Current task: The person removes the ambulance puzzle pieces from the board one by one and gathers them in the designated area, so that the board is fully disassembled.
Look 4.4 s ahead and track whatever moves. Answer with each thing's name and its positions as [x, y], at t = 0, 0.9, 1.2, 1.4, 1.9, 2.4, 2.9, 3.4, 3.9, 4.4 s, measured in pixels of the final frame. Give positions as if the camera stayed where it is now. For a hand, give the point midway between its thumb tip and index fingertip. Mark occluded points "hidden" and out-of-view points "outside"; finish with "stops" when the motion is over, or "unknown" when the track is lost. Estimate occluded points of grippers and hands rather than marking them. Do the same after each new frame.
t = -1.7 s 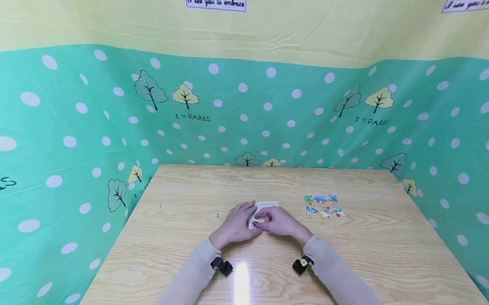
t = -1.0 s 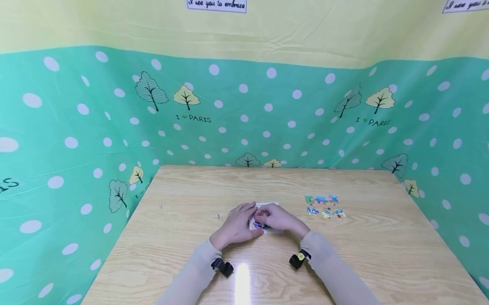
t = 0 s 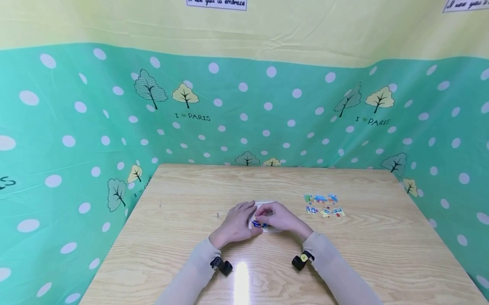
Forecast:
puzzle piece with dark blue and red markings: [257, 224] [264, 220] [269, 220] [273, 220] [282, 220] [291, 220] [296, 220] [305, 221] [314, 221] [316, 223]
right hand: [253, 220] [261, 216] [266, 215] [269, 215] [279, 214] [289, 214] [294, 215] [302, 215] [311, 214] [313, 217]

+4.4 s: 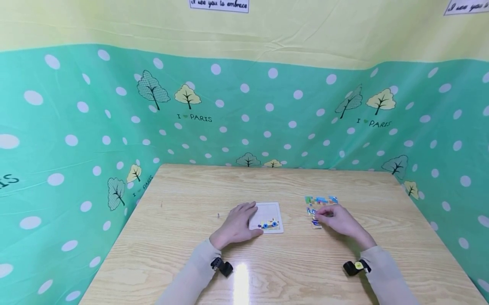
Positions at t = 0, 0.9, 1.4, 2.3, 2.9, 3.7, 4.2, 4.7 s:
right hand: [314, 218] [306, 217] [293, 219] [268, 223] [265, 228] [265, 223] [264, 222] [268, 221]

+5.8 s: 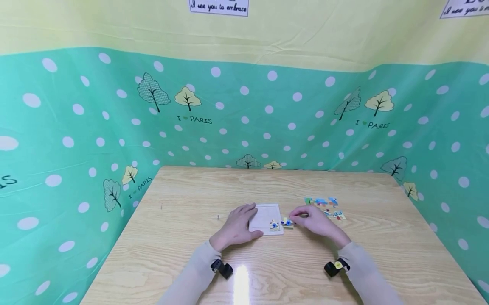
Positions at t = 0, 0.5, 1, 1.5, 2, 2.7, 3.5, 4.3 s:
yellow edge puzzle piece with blue wheel: [287, 224] [297, 224] [305, 223] [314, 222] [328, 222] [327, 225] stops
right hand: [288, 221] [297, 220] [306, 220] [315, 218] [329, 218] [330, 222] [311, 218] [286, 220]

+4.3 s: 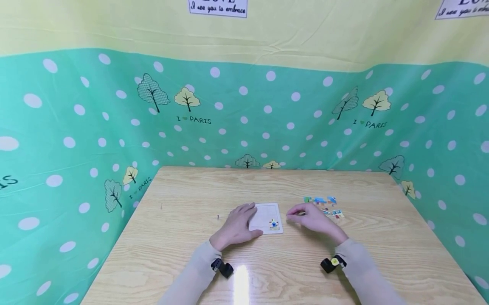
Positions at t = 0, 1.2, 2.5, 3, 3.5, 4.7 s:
yellow corner puzzle piece with blue wheel: [274, 225] [273, 223] [273, 225] [273, 225] [277, 224] [288, 224]
right hand: [285, 218] [269, 226] [270, 219] [270, 219] [274, 217] [285, 217]

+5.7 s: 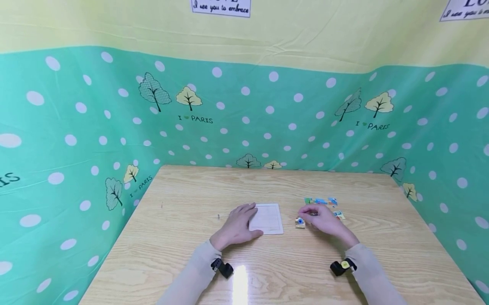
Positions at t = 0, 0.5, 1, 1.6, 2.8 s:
yellow corner puzzle piece with blue wheel: [300, 223] [308, 222] [316, 220] [330, 219] [342, 227]
right hand: [297, 217] [305, 215] [313, 212] [328, 212] [341, 222]

